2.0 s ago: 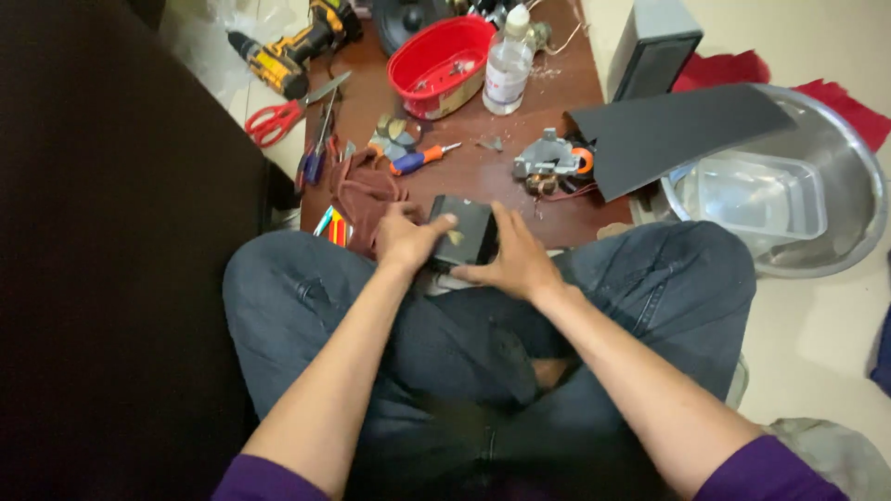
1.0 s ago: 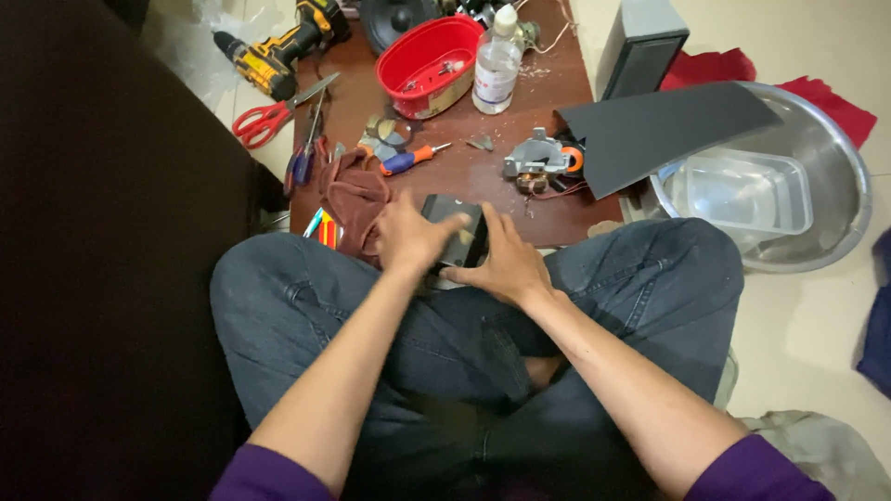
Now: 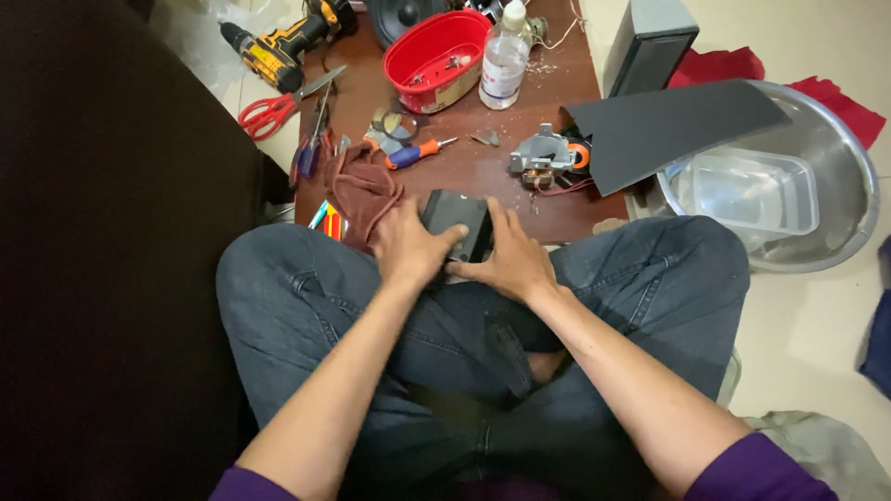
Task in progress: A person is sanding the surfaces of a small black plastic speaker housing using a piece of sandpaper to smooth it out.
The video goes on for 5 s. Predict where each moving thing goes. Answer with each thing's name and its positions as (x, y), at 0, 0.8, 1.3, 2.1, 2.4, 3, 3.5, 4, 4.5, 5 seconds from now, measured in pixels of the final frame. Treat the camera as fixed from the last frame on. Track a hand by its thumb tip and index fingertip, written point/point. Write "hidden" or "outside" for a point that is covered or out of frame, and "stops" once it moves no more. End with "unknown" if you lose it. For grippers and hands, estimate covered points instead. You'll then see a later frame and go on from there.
small piece of sandpaper: (458, 241) (460, 244) (461, 245) (473, 230) (477, 225) hidden hidden hidden (429, 221) (446, 227)
left hand: (463, 229)/(417, 202) (447, 228)/(397, 196) (468, 231)/(424, 200) (452, 211)/(400, 183) (478, 217)/(429, 188) (450, 232)/(404, 202) (469, 231)/(424, 206) (465, 206)/(411, 183) (420, 222)/(416, 215) (448, 226)/(438, 225)

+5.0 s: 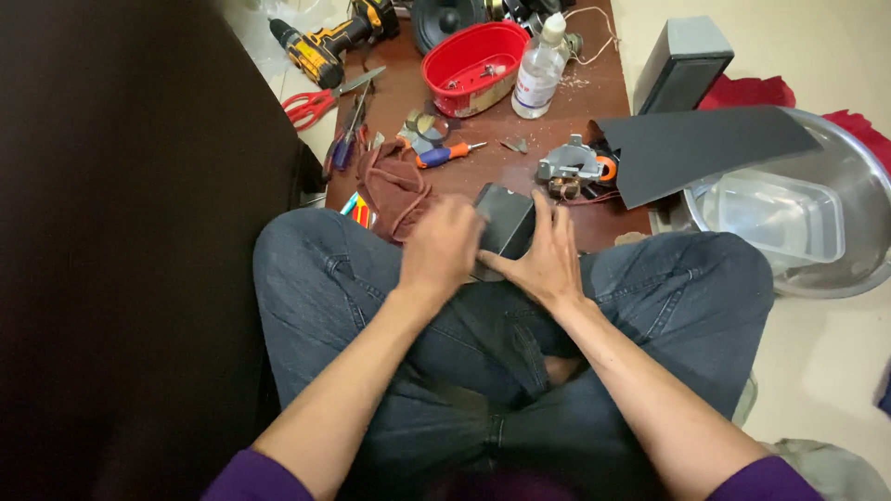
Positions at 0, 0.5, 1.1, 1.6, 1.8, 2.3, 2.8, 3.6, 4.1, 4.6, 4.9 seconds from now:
small piece of sandpaper: (480, 223) (479, 220) (481, 224) (487, 229) (499, 233) (477, 220) (493, 226) (478, 218) (492, 225) (494, 230) (479, 224)
left hand: (482, 222)/(472, 220) (513, 277)/(491, 227) (476, 250)/(495, 225) (488, 248)/(493, 246) (490, 251)/(495, 252) (469, 243)/(476, 239) (488, 243)/(497, 248) (474, 236)/(479, 237) (486, 249)/(496, 243) (482, 253)/(497, 249) (467, 244)/(477, 242)

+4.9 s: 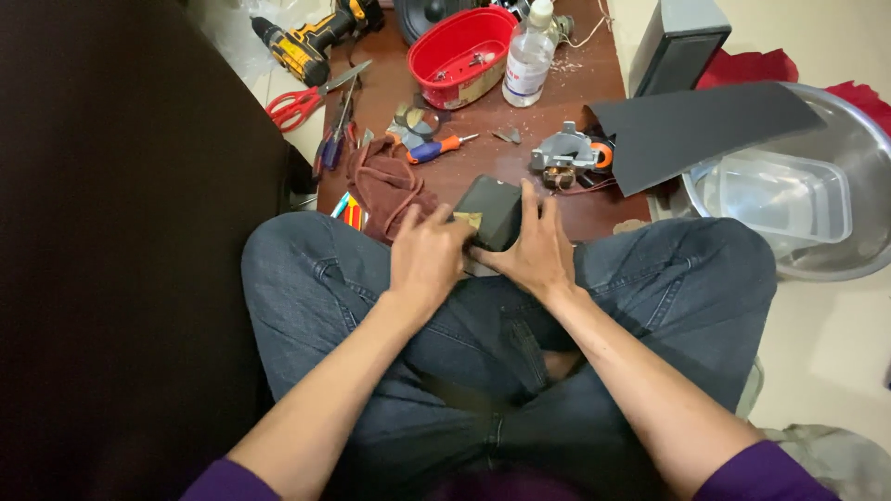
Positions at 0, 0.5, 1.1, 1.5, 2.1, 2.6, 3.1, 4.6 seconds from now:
small black speaker housing: (489, 213) (495, 216) (486, 218) (485, 227) (492, 231) (492, 226) stops
small piece of sandpaper: (468, 220) (430, 195) (479, 218) (472, 237) (472, 233) (479, 239) (488, 246) (493, 240)
left hand: (456, 240)/(467, 238) (429, 201)/(429, 191) (472, 238)/(479, 229) (468, 251)/(473, 242) (463, 294)/(480, 242) (478, 253)/(491, 239) (478, 250)/(487, 240) (490, 254)/(489, 246)
right hand: (476, 257)/(523, 182) (502, 223)/(528, 190) (499, 214)/(512, 218) (505, 211)/(517, 218) (496, 214)/(512, 215) (495, 215)/(513, 214) (503, 238)/(526, 200) (486, 261)/(516, 194)

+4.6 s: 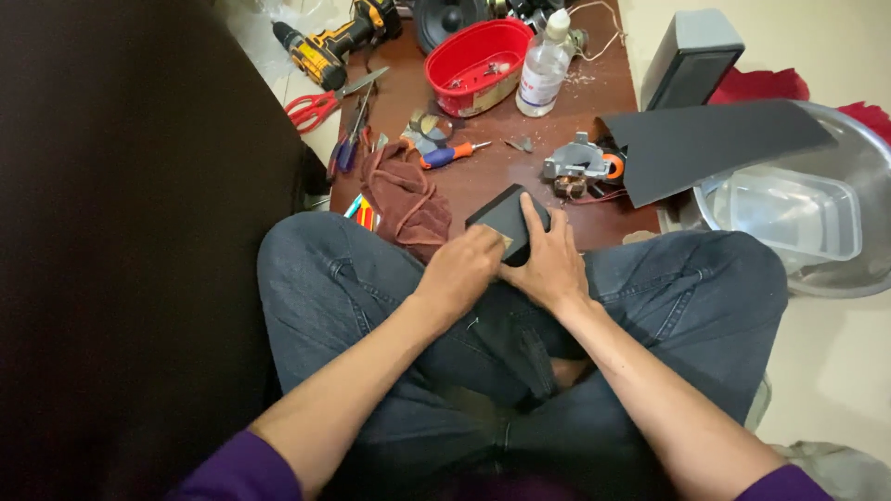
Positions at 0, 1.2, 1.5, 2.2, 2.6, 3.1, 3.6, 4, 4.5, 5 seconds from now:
small black speaker housing: (505, 224) (503, 220) (502, 214) (500, 213) (506, 216) (496, 214) (480, 204) (478, 212) (484, 213) (494, 215)
small piece of sandpaper: (504, 242) (513, 247) (516, 241) (515, 236) (498, 213) (509, 241) (492, 221) (477, 220) (493, 233) (479, 206)
left hand: (501, 256)/(500, 249) (506, 265)/(512, 260) (504, 255)/(512, 246) (511, 256)/(519, 244) (491, 229)/(499, 215) (499, 255)/(510, 251) (478, 230)/(489, 227) (469, 235)/(473, 227) (488, 249)/(489, 243) (473, 217)/(476, 212)
right hand: (496, 263)/(528, 197) (513, 258)/(529, 194) (507, 254)/(538, 189) (506, 254)/(540, 192) (491, 264)/(533, 197) (516, 260)/(543, 184) (481, 270)/(516, 197) (465, 258)/(511, 193) (482, 262)/(518, 200) (480, 261)/(520, 198)

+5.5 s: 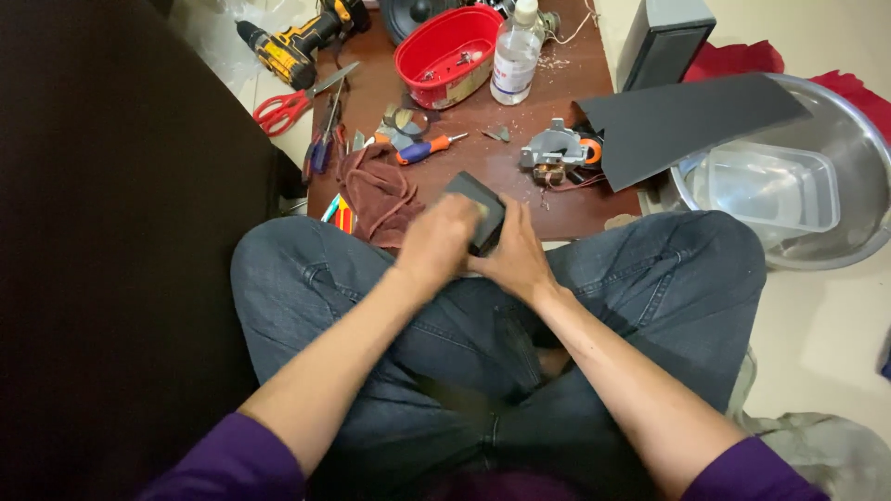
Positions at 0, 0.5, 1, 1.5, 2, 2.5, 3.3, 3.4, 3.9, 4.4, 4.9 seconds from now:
small piece of sandpaper: (480, 210) (497, 208) (465, 184) (492, 234) (514, 199) (526, 202) stops
reddish-brown cloth: (377, 195) (377, 195) (377, 195) (377, 195) (377, 195) (392, 210) (382, 212) (364, 207) (367, 208) (415, 246) (370, 218)
left hand: (467, 223)/(476, 223) (487, 222)/(495, 221) (452, 195)/(462, 194) (489, 245)/(497, 241) (414, 196)/(406, 185) (369, 177)/(358, 178) (481, 240)/(486, 221) (449, 210)/(447, 205) (459, 219)/(462, 206) (436, 187)/(426, 181) (474, 234)/(481, 207)
right hand: (460, 261)/(499, 194) (465, 259)/(500, 195) (462, 262)/(498, 194) (477, 254)/(499, 193) (517, 211)/(524, 211) (531, 196)/(548, 184) (468, 261)/(504, 201) (463, 260)/(504, 202) (464, 258)/(503, 199) (467, 264)/(506, 203) (475, 267)/(486, 198)

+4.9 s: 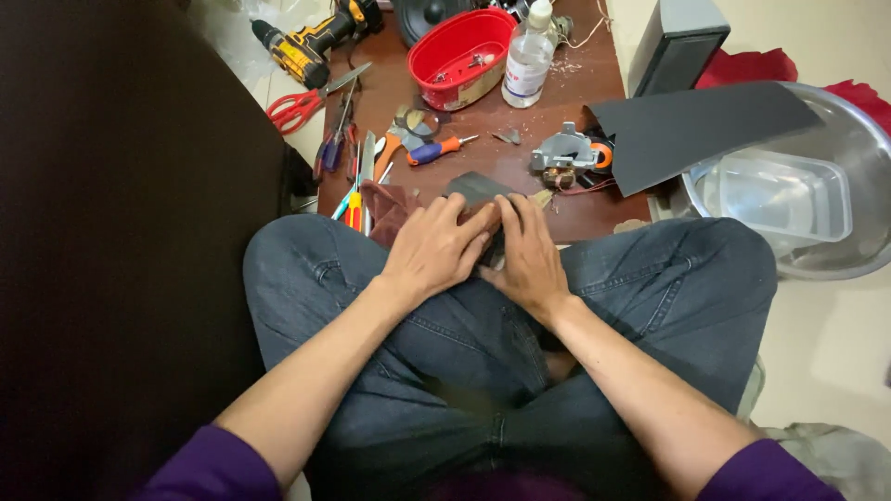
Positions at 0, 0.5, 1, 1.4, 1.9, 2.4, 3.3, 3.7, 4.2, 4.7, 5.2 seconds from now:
small black speaker housing: (480, 205) (484, 220) (489, 224) (489, 218) (486, 218) (493, 213) (473, 201) (473, 205) (488, 213) (496, 207) (487, 223)
reddish-brown cloth: (390, 210) (386, 200) (387, 201) (389, 200) (389, 196) (396, 205) (403, 213) (406, 210) (443, 264) (434, 259) (434, 259)
left hand: (486, 234)/(494, 206) (453, 203)/(451, 192) (456, 210)/(453, 198) (455, 220)/(451, 211) (448, 208)/(440, 207) (476, 221)/(473, 210) (505, 238)/(499, 228) (498, 248)/(505, 229) (438, 229)/(434, 219) (476, 216)/(435, 185) (476, 212)/(456, 217)
right hand: (485, 267)/(499, 198) (485, 269)/(495, 200) (476, 249)/(517, 199) (476, 263)/(510, 195) (483, 262)/(512, 197) (481, 262)/(512, 195) (484, 264)/(518, 180) (490, 261)/(514, 179) (481, 256)/(537, 176) (474, 228)/(544, 178) (499, 211)/(521, 188)

